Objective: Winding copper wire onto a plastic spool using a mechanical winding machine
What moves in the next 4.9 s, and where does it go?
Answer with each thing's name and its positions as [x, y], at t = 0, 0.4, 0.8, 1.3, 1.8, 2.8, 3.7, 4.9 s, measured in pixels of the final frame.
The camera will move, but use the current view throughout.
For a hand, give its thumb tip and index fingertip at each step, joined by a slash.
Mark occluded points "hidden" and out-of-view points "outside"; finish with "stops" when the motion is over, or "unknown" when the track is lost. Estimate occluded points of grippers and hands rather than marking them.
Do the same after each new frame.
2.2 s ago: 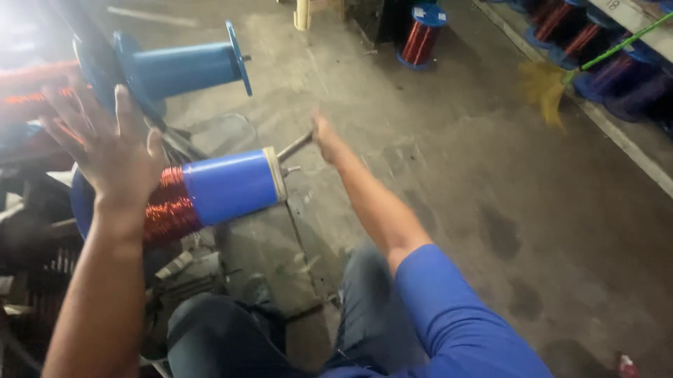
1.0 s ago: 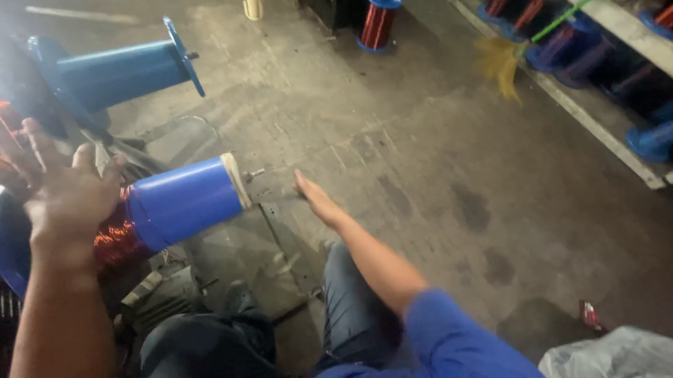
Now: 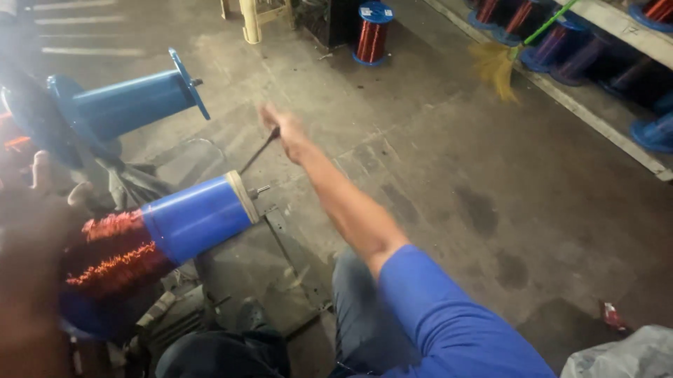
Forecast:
blue tapered spool with copper wire: [149, 237] [149, 241] [144, 239] [154, 233] [155, 241] [139, 240] [151, 245] [133, 247]
metal ring wrench: [260, 150] [280, 213] [272, 162] [264, 157] [281, 205] [275, 185] [284, 220] [283, 214]
left hand: [89, 196]/[74, 185] [84, 181]/[48, 144] [94, 178]/[54, 143] [104, 184]/[64, 155] [116, 175]/[74, 146] [111, 188]/[56, 157] [96, 186]/[46, 153] [123, 196]/[83, 169]
right hand: [269, 112]/[259, 115] [300, 192]/[291, 191] [303, 120]/[278, 112] [272, 115]/[275, 126] [295, 180]/[290, 171] [318, 142]/[297, 115] [299, 195]/[294, 180] [315, 197]/[303, 194]

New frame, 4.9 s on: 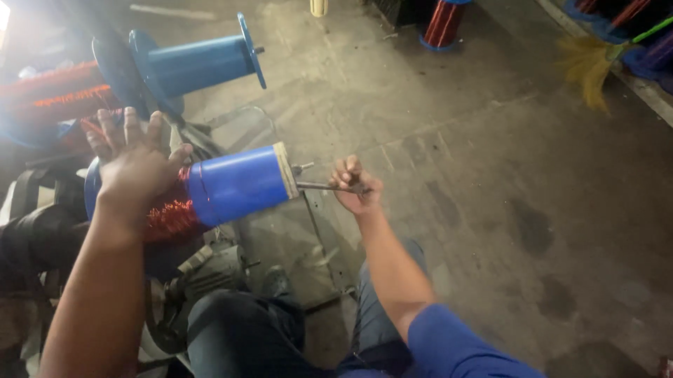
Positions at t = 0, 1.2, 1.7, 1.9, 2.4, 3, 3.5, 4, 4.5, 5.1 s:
blue tapered spool with copper wire: [191, 193] [204, 193] [204, 192] [207, 195] [205, 195] [204, 188] [214, 194] [221, 192] [223, 194] [228, 189]
metal ring wrench: [328, 187] [315, 165] [318, 153] [316, 151] [316, 142] [324, 177] [320, 183] [315, 139] [320, 163] [320, 155]
left hand: [189, 146]/[159, 116] [190, 191]/[161, 169] [218, 226]/[191, 206] [209, 143]/[197, 142] [233, 232]/[199, 205] [290, 226]/[281, 207] [311, 261]/[306, 258] [323, 266]/[320, 258] [328, 274]/[322, 267] [327, 278]/[323, 274]
right hand: [363, 176]/[351, 171] [327, 157]/[324, 161] [337, 140]/[326, 140] [329, 145]/[316, 140] [332, 139]/[327, 132] [336, 191]/[332, 163] [331, 170]/[323, 179] [307, 112]/[307, 111] [326, 122]/[331, 119] [322, 126]/[325, 120]

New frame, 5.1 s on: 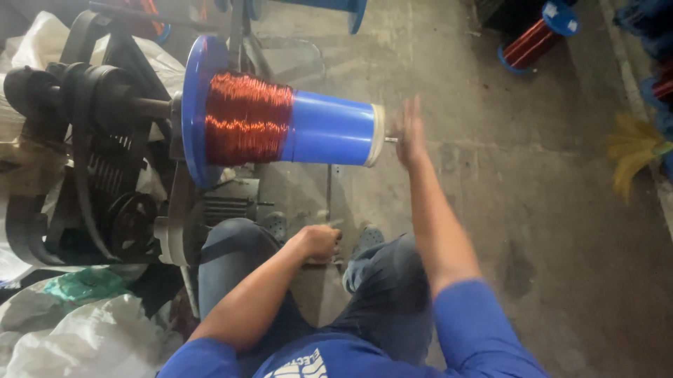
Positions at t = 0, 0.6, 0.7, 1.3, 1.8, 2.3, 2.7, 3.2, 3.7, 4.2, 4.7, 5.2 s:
blue tapered spool with copper wire: [286, 124] [283, 124] [283, 125] [283, 122] [280, 120] [282, 121] [275, 121] [298, 120] [313, 119] [310, 120] [283, 122] [293, 122]
metal ring wrench: [394, 131] [394, 122] [406, 110] [411, 118] [400, 106] [398, 118] [383, 163] [403, 169] [420, 154] [419, 143] [408, 120] [411, 111]
right hand: [413, 104]/[413, 98] [423, 75]/[416, 76] [448, 76]/[438, 64] [477, 77]/[468, 47] [439, 58]/[442, 41] [436, 79]/[424, 69] [410, 157]/[406, 137] [443, 160]/[431, 132] [461, 153]/[452, 115] [473, 134]/[451, 93] [447, 69]/[430, 67] [450, 57]/[449, 53]

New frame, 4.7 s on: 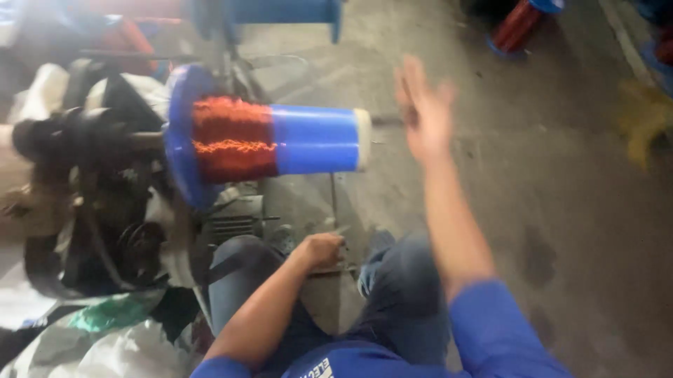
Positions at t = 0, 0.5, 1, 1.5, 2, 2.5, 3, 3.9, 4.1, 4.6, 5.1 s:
blue tapered spool with copper wire: [269, 139] [280, 137] [286, 140] [280, 138] [284, 138] [279, 142] [278, 140] [275, 139] [281, 137] [286, 138] [289, 139]
metal ring wrench: [391, 122] [390, 114] [391, 114] [388, 114] [386, 113] [385, 120] [393, 127] [392, 152] [389, 144] [382, 129] [384, 139]
right hand: [422, 67]/[406, 68] [423, 55]/[423, 51] [448, 80]/[424, 58] [444, 67]/[427, 47] [431, 77]/[413, 57] [430, 82]/[418, 60] [448, 91]/[415, 61] [437, 126]/[410, 96] [401, 110]/[393, 100] [407, 99]/[395, 86] [400, 148]/[391, 136]

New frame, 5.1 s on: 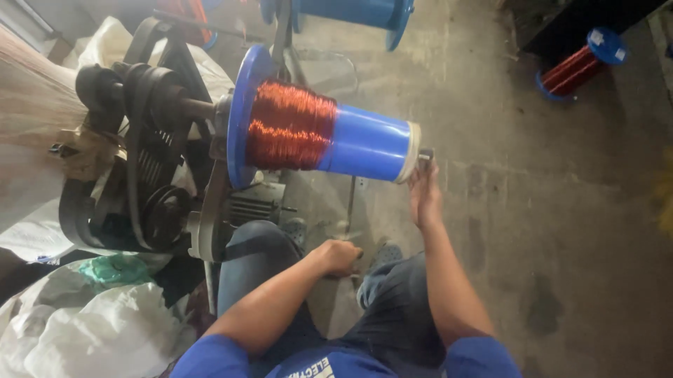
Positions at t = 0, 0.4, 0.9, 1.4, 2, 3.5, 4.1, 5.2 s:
right hand: [436, 166]/[428, 152] [414, 178]/[407, 163] [426, 179]/[423, 153] [439, 177]/[436, 146] [438, 178]/[434, 149] [408, 174]/[399, 174] [402, 180]/[396, 183] [415, 172]/[405, 172]

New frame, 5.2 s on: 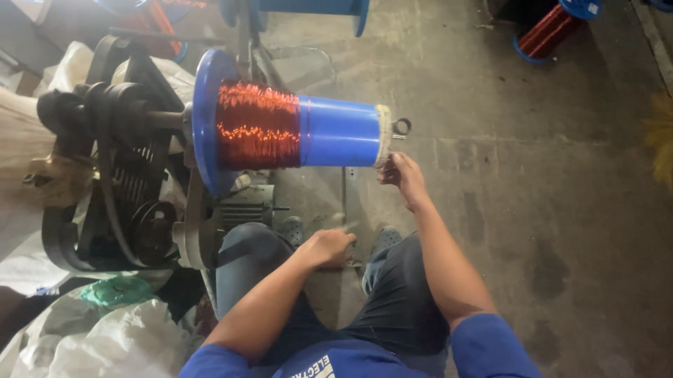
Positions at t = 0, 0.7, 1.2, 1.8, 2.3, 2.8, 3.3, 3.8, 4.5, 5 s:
metal ring wrench: [400, 127] [400, 127] [400, 127] [400, 127] [400, 127] [401, 118] [395, 143] [397, 166] [400, 146] [401, 151]
left hand: [350, 254]/[348, 242] [350, 249]/[345, 239] [352, 245]/[344, 237] [351, 246]/[344, 237] [272, 130]/[260, 100] [228, 48]/[254, 60] [231, 36]/[249, 45] [242, 27]/[254, 28] [234, 12]/[243, 19] [226, 20]/[237, 26]
right hand: [394, 155]/[385, 157] [391, 156]/[381, 156] [388, 157]/[379, 158] [388, 158]/[379, 159] [401, 153]/[390, 154] [407, 104]/[409, 108] [407, 130]/[403, 135] [414, 145]/[414, 166] [409, 124]/[408, 133] [407, 134]/[413, 144]

